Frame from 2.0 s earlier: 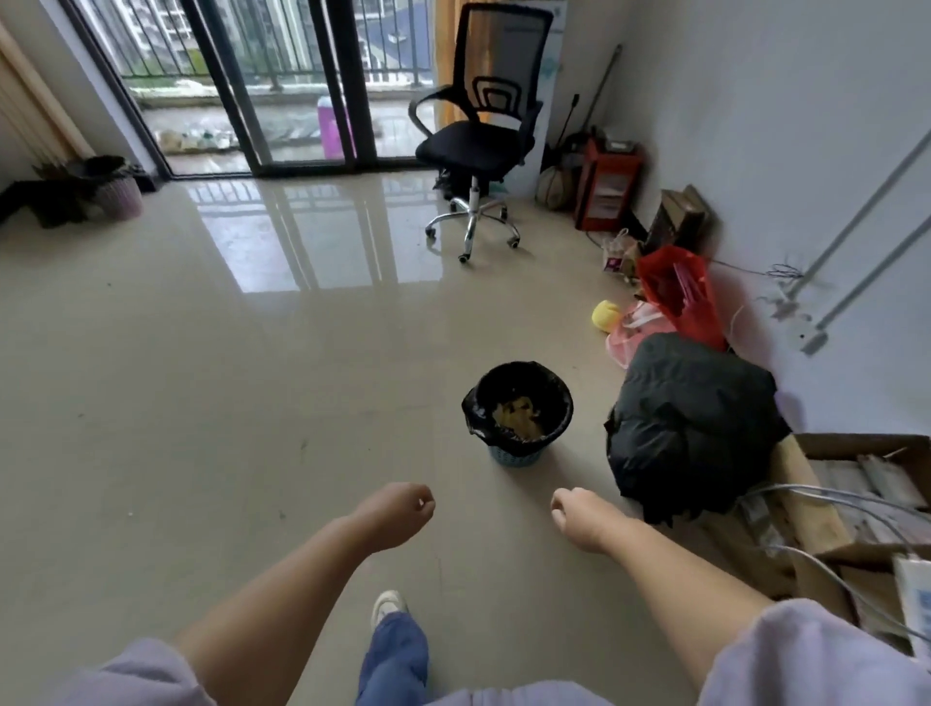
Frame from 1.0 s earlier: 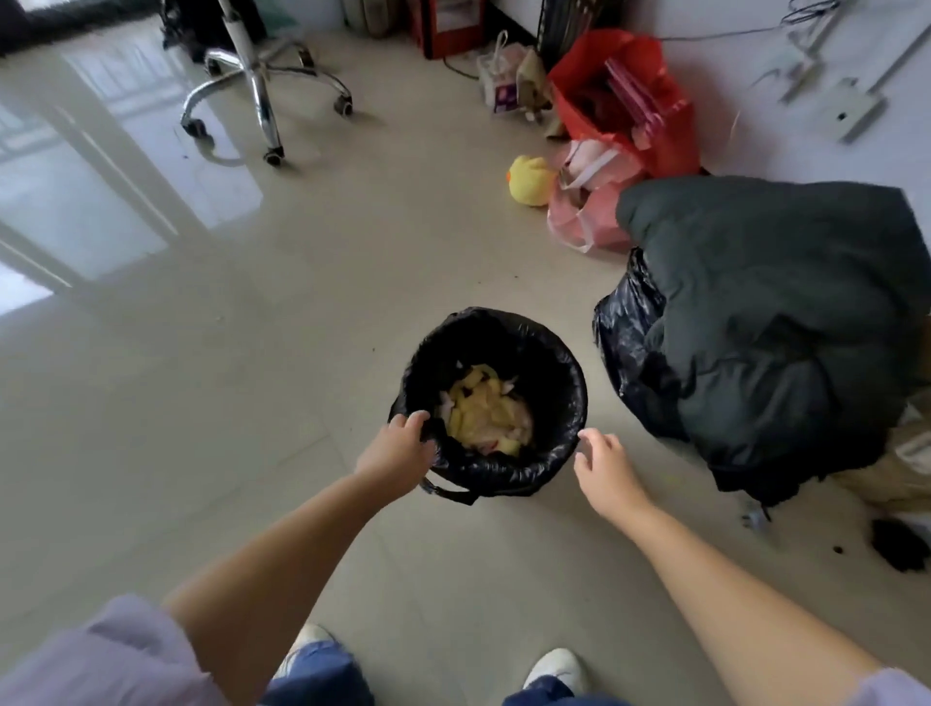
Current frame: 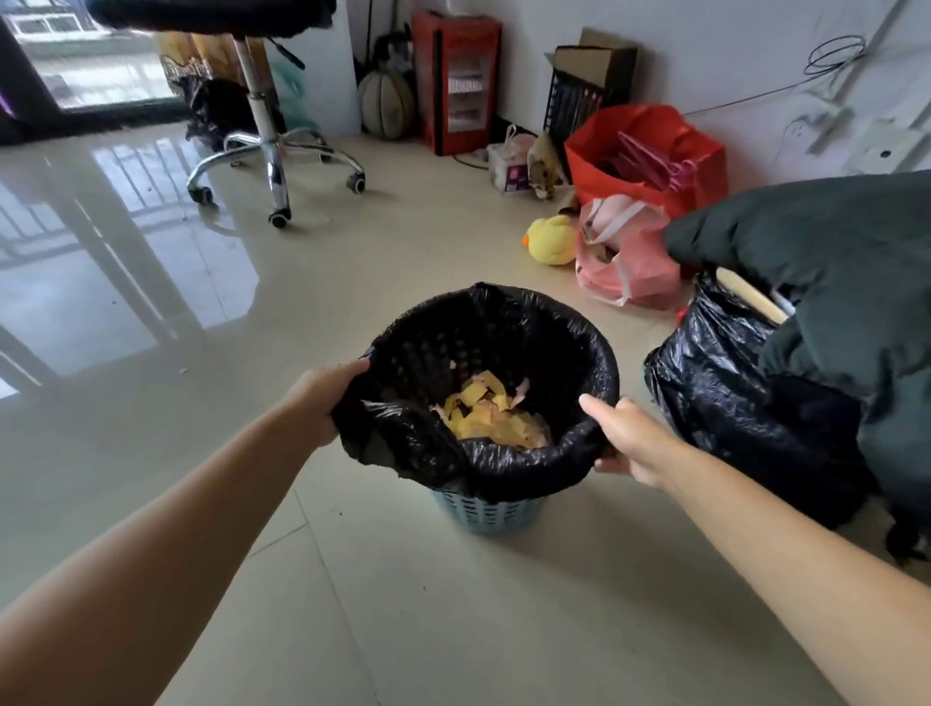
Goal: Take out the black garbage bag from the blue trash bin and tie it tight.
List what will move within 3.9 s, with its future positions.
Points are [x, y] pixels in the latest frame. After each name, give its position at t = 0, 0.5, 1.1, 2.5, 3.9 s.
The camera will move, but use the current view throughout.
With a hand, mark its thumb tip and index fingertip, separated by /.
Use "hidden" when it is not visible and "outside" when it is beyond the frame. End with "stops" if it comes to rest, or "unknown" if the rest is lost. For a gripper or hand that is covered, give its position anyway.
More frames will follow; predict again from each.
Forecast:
black garbage bag: [480, 390] [467, 394] [466, 371] [466, 415] [458, 468]
left hand: [378, 368]/[385, 379] [379, 386]/[366, 328] [533, 427]/[515, 370] [359, 359]/[383, 354] [484, 406]/[490, 409]
right hand: [579, 394]/[586, 410] [568, 431]/[577, 434] [514, 379]/[508, 368] [561, 363]/[552, 373] [475, 425]/[472, 363]

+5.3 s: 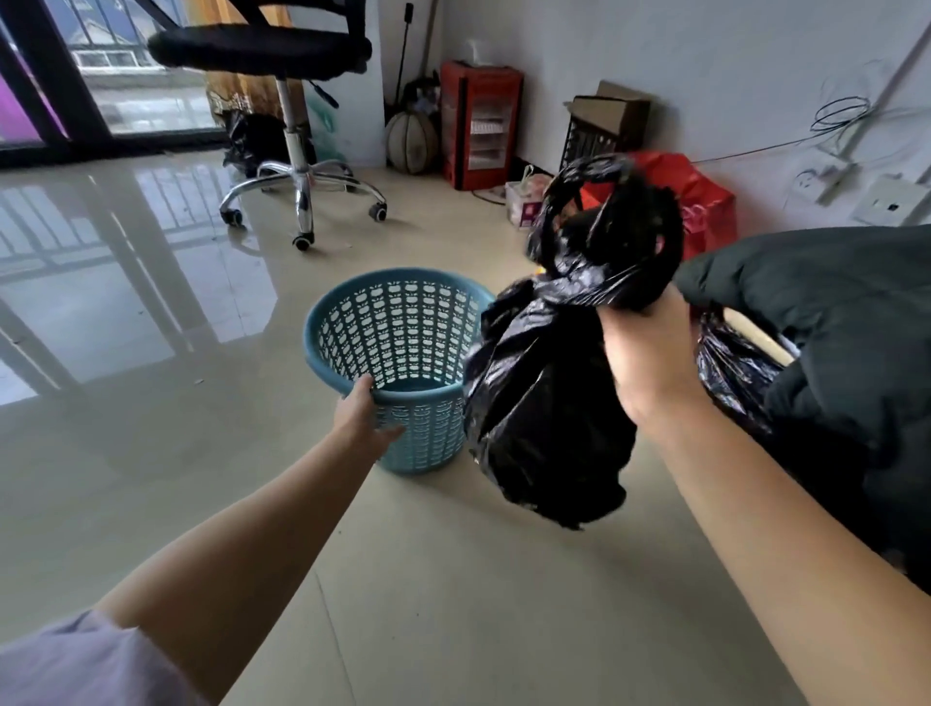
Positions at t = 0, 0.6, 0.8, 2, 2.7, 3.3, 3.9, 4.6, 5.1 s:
black garbage bag: [560, 371] [513, 546] [512, 551] [510, 508] [520, 525] [521, 538] [507, 565] [482, 549] [489, 547]
blue perforated trash bin: [403, 367] [424, 343] stops
left hand: [375, 374]/[371, 387] [500, 376]/[508, 411] [520, 362]/[521, 387] [494, 291]/[512, 294] [532, 308]/[560, 313] [527, 427]/[534, 428] [499, 422]/[510, 425] [325, 491]/[319, 509] [492, 425]/[508, 428]
right hand: [576, 287]/[578, 291] [512, 460]/[506, 454] [514, 440]/[502, 422] [523, 370]/[519, 297] [494, 414]/[493, 360] [529, 351]/[498, 412] [508, 448]/[490, 405] [640, 505]/[645, 544] [587, 376]/[586, 393]

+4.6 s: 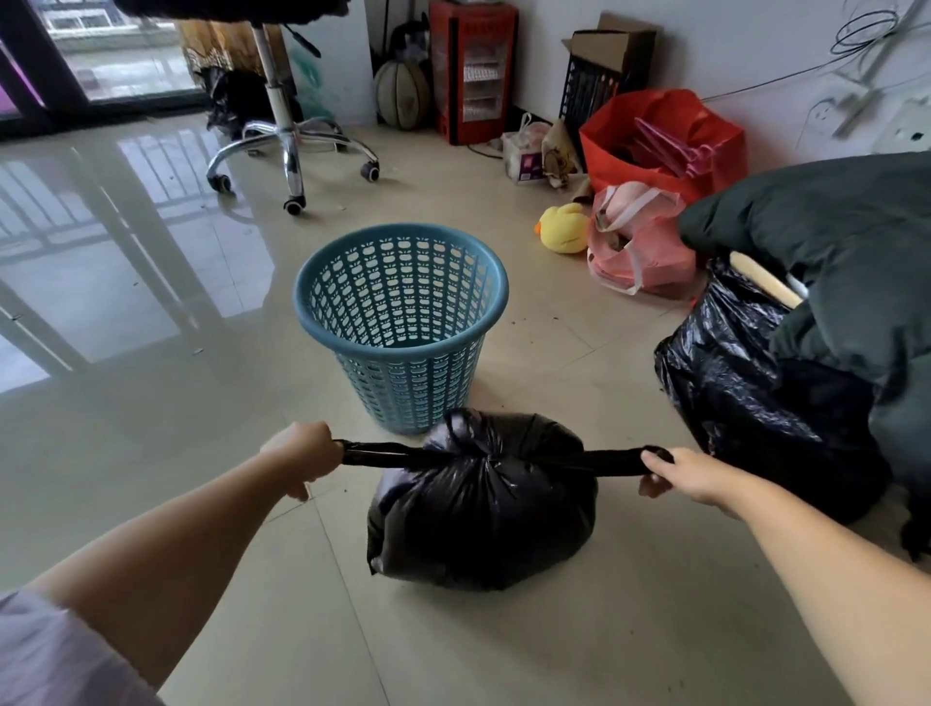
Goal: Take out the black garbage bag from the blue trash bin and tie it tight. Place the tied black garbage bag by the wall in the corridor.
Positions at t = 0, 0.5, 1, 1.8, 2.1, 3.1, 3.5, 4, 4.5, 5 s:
black garbage bag: [483, 499] [487, 495] [494, 509] [489, 516] [470, 460] hidden hidden hidden hidden hidden
left hand: [325, 449]/[320, 467] [487, 375]/[503, 378] [510, 403]/[514, 418] [503, 431]/[477, 455] [477, 365]/[435, 393] unknown
right hand: [641, 453]/[646, 491] [584, 323]/[583, 340] [496, 412]/[498, 412] [516, 436]/[536, 451] [501, 375]/[538, 380] unknown

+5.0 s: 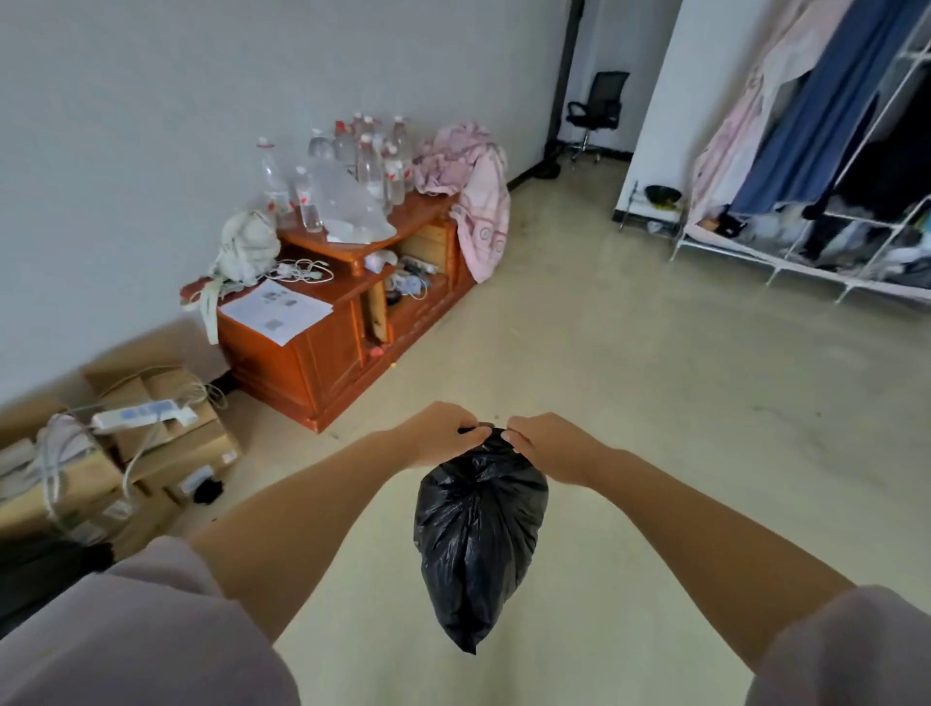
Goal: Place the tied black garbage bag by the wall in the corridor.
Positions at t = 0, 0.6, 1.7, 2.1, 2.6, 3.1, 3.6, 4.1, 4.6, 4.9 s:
black garbage bag: [480, 536] [535, 364] [611, 213] [634, 179] [652, 161] [623, 140] [616, 133] [604, 122] [591, 111] [588, 107]
left hand: [489, 425]/[456, 443] [554, 313]/[531, 313] [621, 192]/[610, 192] [641, 167]/[634, 164] [652, 149]/[645, 150] [626, 131]/[623, 130] [614, 125]/[609, 126] [604, 117]/[600, 115] [592, 105]/[589, 106] [587, 100]/[583, 102]
right hand: [504, 430]/[522, 447] [565, 306]/[577, 318] [631, 185]/[637, 192] [650, 160]/[655, 167] [659, 144]/[663, 147] [632, 128]/[634, 134] [619, 122]/[621, 125] [607, 115]/[610, 117] [596, 105]/[597, 109] [590, 100]/[591, 104]

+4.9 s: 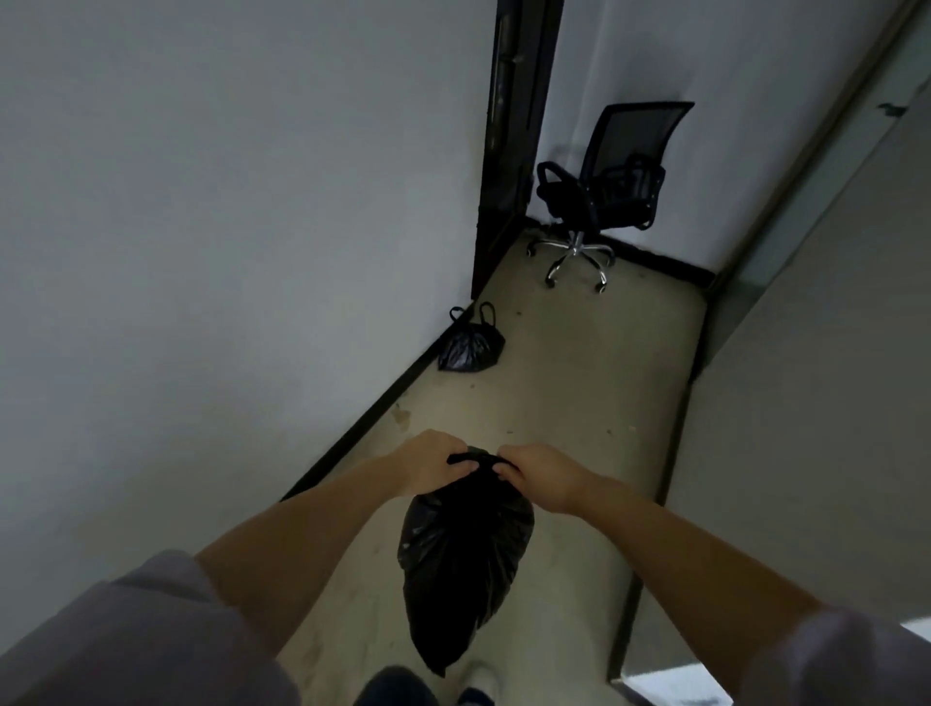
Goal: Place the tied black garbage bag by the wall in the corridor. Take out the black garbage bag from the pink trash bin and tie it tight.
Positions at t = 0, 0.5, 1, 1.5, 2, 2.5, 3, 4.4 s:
black garbage bag: [463, 556] [460, 361] [446, 302] [429, 353] [430, 373] [438, 362] [438, 362] hidden
left hand: [475, 460]/[452, 476] [465, 314]/[456, 327] [433, 277]/[433, 284] [375, 304]/[387, 296] [375, 300]/[383, 293] [417, 277]/[417, 278] [384, 260]/[381, 263] [506, 575]/[499, 586]
right hand: [496, 462]/[507, 474] [481, 317]/[490, 329] [445, 277]/[452, 285] [432, 336]/[438, 343] [442, 363]/[448, 366] [447, 276]/[451, 280] [430, 248]/[431, 255] [415, 525]/[414, 524]

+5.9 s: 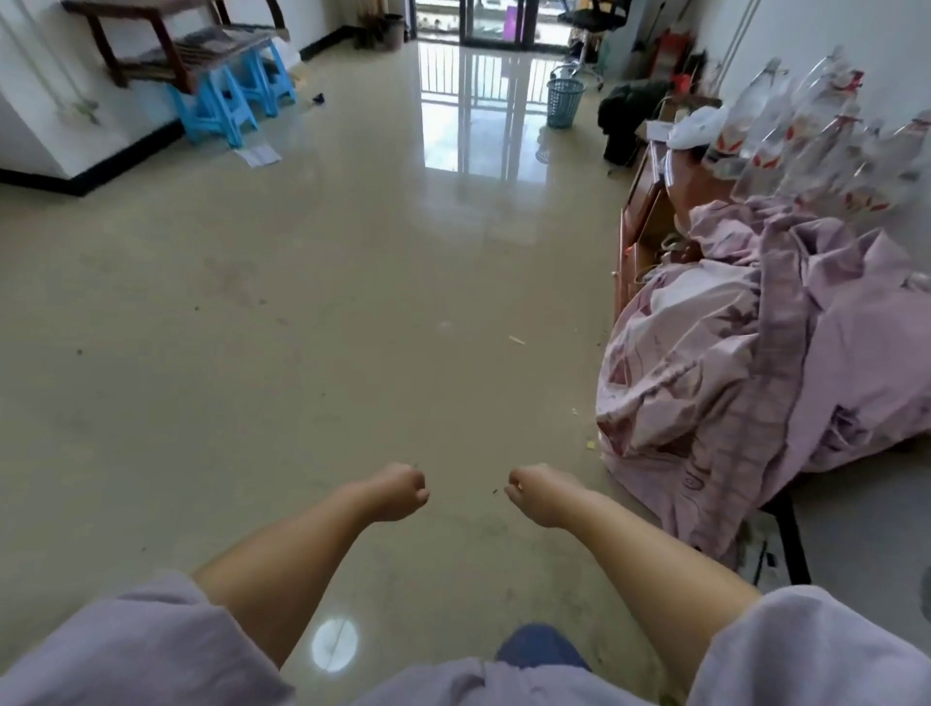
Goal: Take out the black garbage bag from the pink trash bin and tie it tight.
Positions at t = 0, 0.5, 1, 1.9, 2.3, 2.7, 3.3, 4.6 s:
left hand: [423, 489]/[413, 498] [483, 281]/[469, 292] [442, 172]/[432, 185] [432, 84]/[429, 95] [419, 55]/[415, 64] [424, 40]/[421, 47] [409, 18]/[408, 25] outside
right hand: [510, 483]/[520, 488] [524, 281]/[535, 292] [476, 175]/[485, 186] [461, 80]/[466, 89] [445, 51]/[451, 61] [449, 41]/[455, 49] [431, 16]/[436, 23] outside

